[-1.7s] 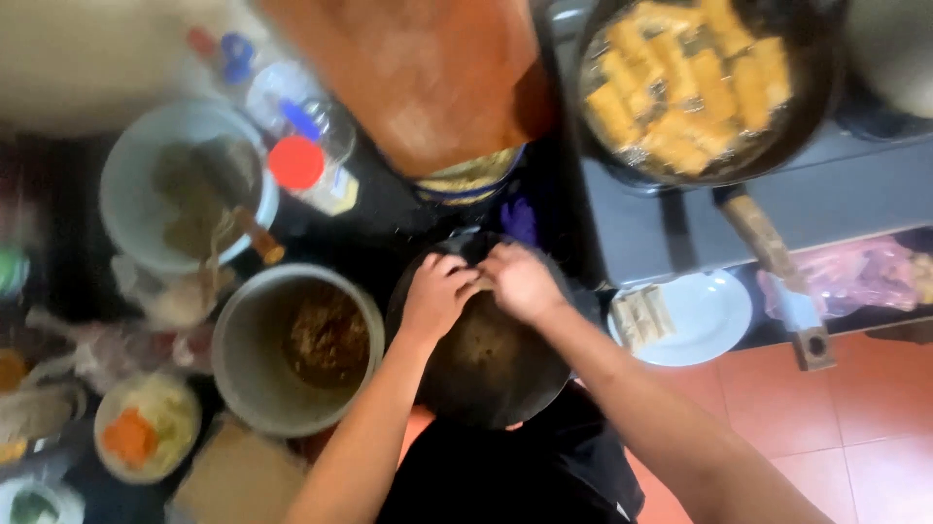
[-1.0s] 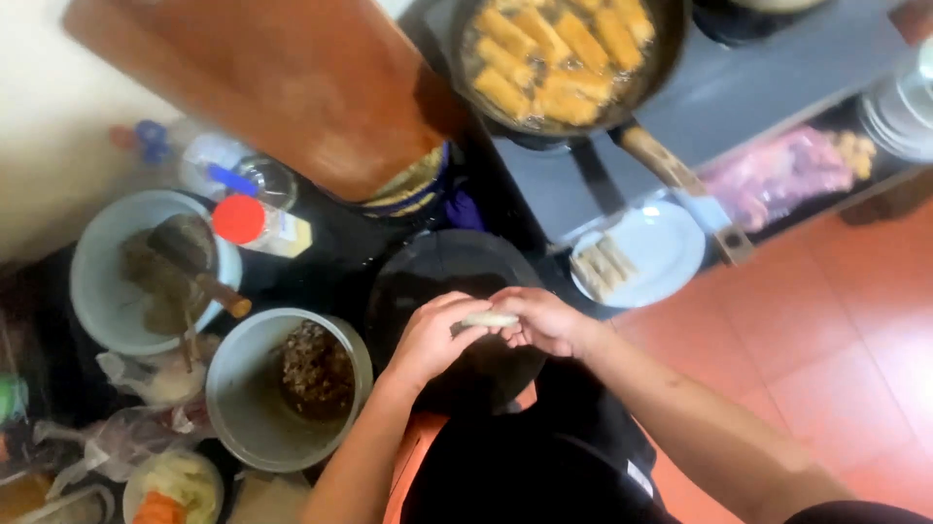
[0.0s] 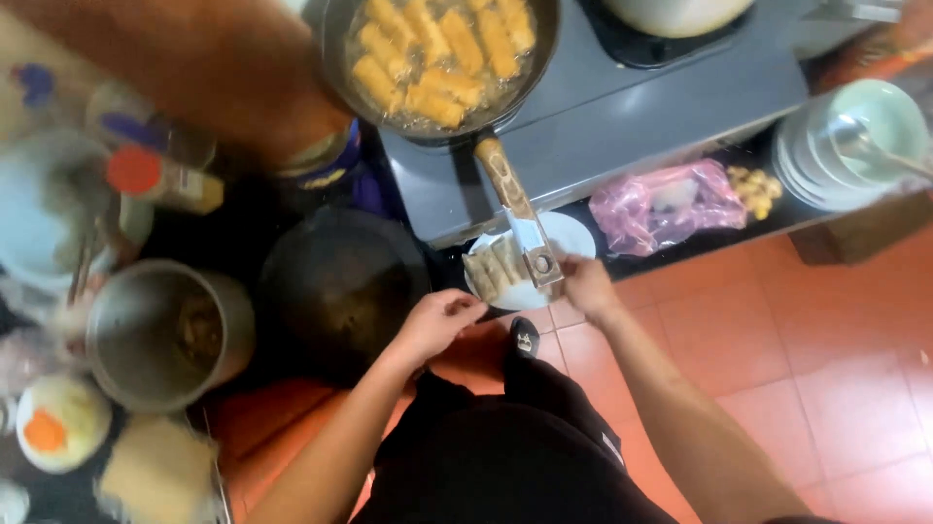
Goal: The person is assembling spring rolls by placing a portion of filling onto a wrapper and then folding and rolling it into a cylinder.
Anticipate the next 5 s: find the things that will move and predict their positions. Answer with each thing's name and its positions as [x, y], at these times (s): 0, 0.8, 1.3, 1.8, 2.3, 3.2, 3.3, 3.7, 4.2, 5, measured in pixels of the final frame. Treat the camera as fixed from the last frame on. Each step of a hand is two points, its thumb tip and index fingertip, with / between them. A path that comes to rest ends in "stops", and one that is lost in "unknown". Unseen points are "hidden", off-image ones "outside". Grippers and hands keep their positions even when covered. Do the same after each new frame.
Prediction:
uncooked spring roll: [561, 266] [524, 253] stops
translucent rice paper wrapper: hidden hidden hidden hidden hidden hidden hidden [169, 470] outside [349, 311]
left hand: [486, 310]/[480, 307] [436, 385]/[425, 380] [387, 414]/[381, 409] [156, 486]/[144, 487] [202, 454]/[186, 465] [199, 447]/[196, 448] [198, 446]/[197, 447] outside/[167, 522] outside [299, 335]/[302, 336]
right hand: [555, 279]/[548, 276] [542, 246]/[556, 233] [548, 241]/[556, 228] unknown

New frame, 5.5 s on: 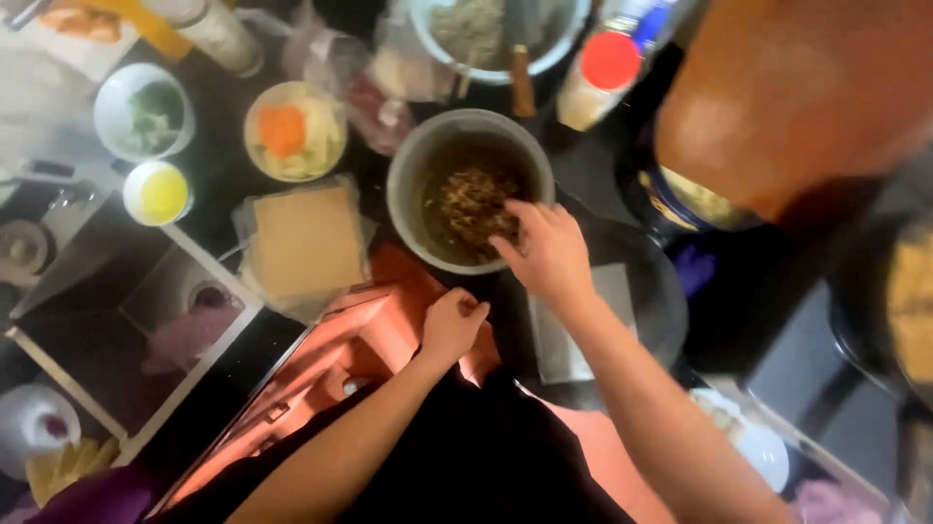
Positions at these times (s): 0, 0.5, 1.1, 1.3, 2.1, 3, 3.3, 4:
metal spoon: hidden [488, 208] [470, 232] [456, 228] [449, 228] [456, 235] [441, 223] [465, 233]
left hand: [487, 302]/[478, 306] [421, 246]/[419, 252] [403, 228]/[404, 236] stops
right hand: [500, 240]/[511, 214] [496, 209]/[497, 205] [476, 232]/[480, 236] [468, 230]/[468, 231] [461, 225]/[466, 231] [464, 237]/[481, 246] [450, 220]/[453, 224] [484, 236]/[491, 242]

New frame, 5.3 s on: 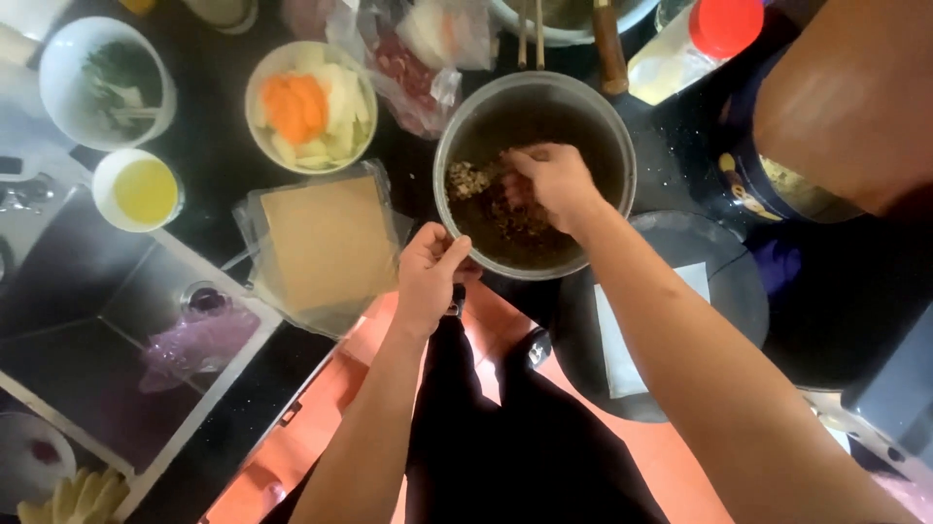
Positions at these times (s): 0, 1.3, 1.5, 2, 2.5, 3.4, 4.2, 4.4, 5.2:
translucent rice paper wrapper: [636, 335] [667, 331] [671, 333] [672, 337] [682, 341] [660, 331] stops
metal spoon: [488, 173] [693, 378] [697, 383] [705, 383] [702, 389] [758, 358] [547, 235] [544, 234] [699, 311]
left hand: [464, 239]/[462, 248] [654, 388]/[619, 379] [658, 392]/[621, 385] [663, 371]/[659, 365] [662, 365]/[656, 364] [634, 354]/[632, 334] [557, 356]/[559, 347] [560, 355]/[561, 344] [605, 370]/[597, 358]
right hand: [508, 154]/[508, 159] [703, 408]/[701, 391] [704, 414]/[698, 399] [717, 411]/[717, 395] [714, 424]/[713, 407] [809, 386]/[784, 370] [559, 232]/[552, 233] [556, 230]/[562, 239] [745, 311]/[725, 314]

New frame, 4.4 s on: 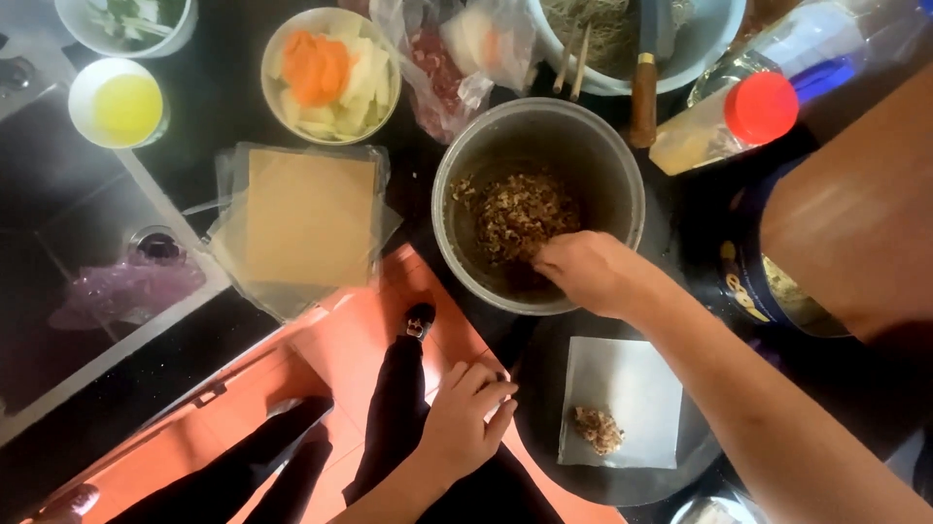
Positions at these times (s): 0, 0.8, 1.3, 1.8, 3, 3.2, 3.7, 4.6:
translucent rice paper wrapper: [621, 402] [621, 402] [637, 414] [641, 428] [670, 416] [677, 407] [653, 385] [643, 392]
metal spoon: [528, 266] [671, 389] [647, 471] [650, 479] hidden hidden hidden hidden
left hand: [511, 400]/[516, 389] [556, 429]/[550, 414] [587, 451]/[574, 437] [569, 471]/[562, 455] [628, 454]/[617, 440] [666, 426]/[666, 409] [613, 415]/[628, 391] [593, 422]/[599, 399]
right hand: [541, 266]/[545, 278] [720, 400]/[697, 398] [658, 519]/[656, 498] [687, 518]/[673, 498] [619, 463]/[625, 461] [641, 416]/[639, 416] [630, 419]/[639, 401] [604, 436]/[622, 428]

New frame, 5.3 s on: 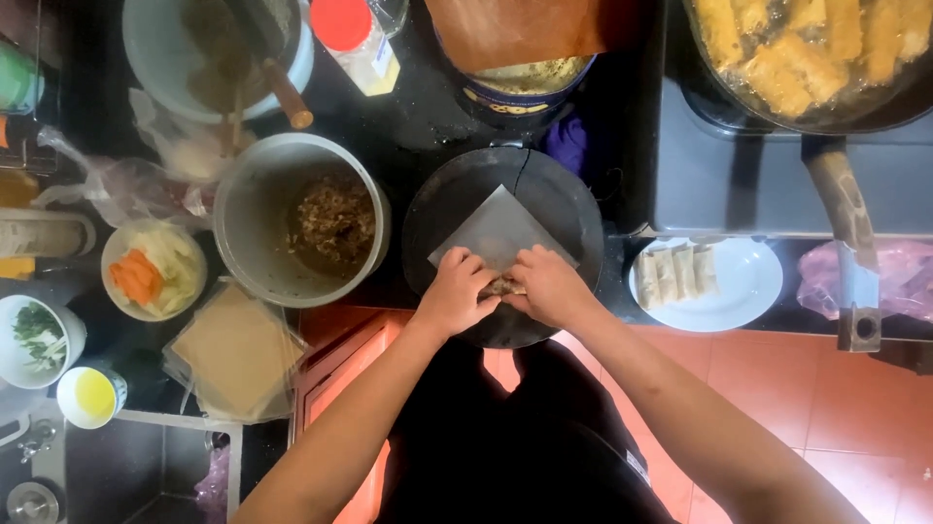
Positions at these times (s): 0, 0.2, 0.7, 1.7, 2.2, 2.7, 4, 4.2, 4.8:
left hand: [498, 298]/[494, 279] [497, 298]/[493, 277] [495, 270]/[491, 270] [466, 251]/[457, 239] [473, 259]/[475, 236] [468, 257]/[477, 231] [486, 268]/[484, 266] [495, 269]/[493, 259] [497, 270]/[486, 266]
right hand: [510, 301]/[513, 283] [508, 297]/[513, 281] [506, 273]/[511, 264] [502, 267]/[500, 255] [502, 268]/[499, 256] [503, 269]/[501, 258] [504, 270]/[504, 261] [507, 271]/[508, 263] [553, 268]/[558, 263]

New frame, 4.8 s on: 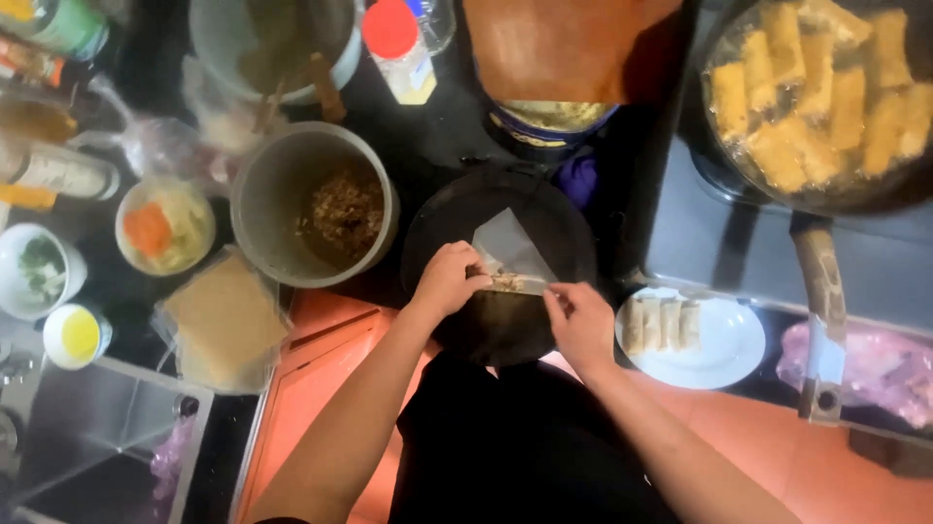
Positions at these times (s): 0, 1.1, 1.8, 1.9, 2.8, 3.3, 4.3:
right hand: [544, 293]/[550, 289] [524, 275]/[539, 279] [560, 294]/[559, 310] [534, 292]/[535, 311] [508, 287]/[507, 279] [501, 294]/[499, 290] [498, 295]/[501, 286]

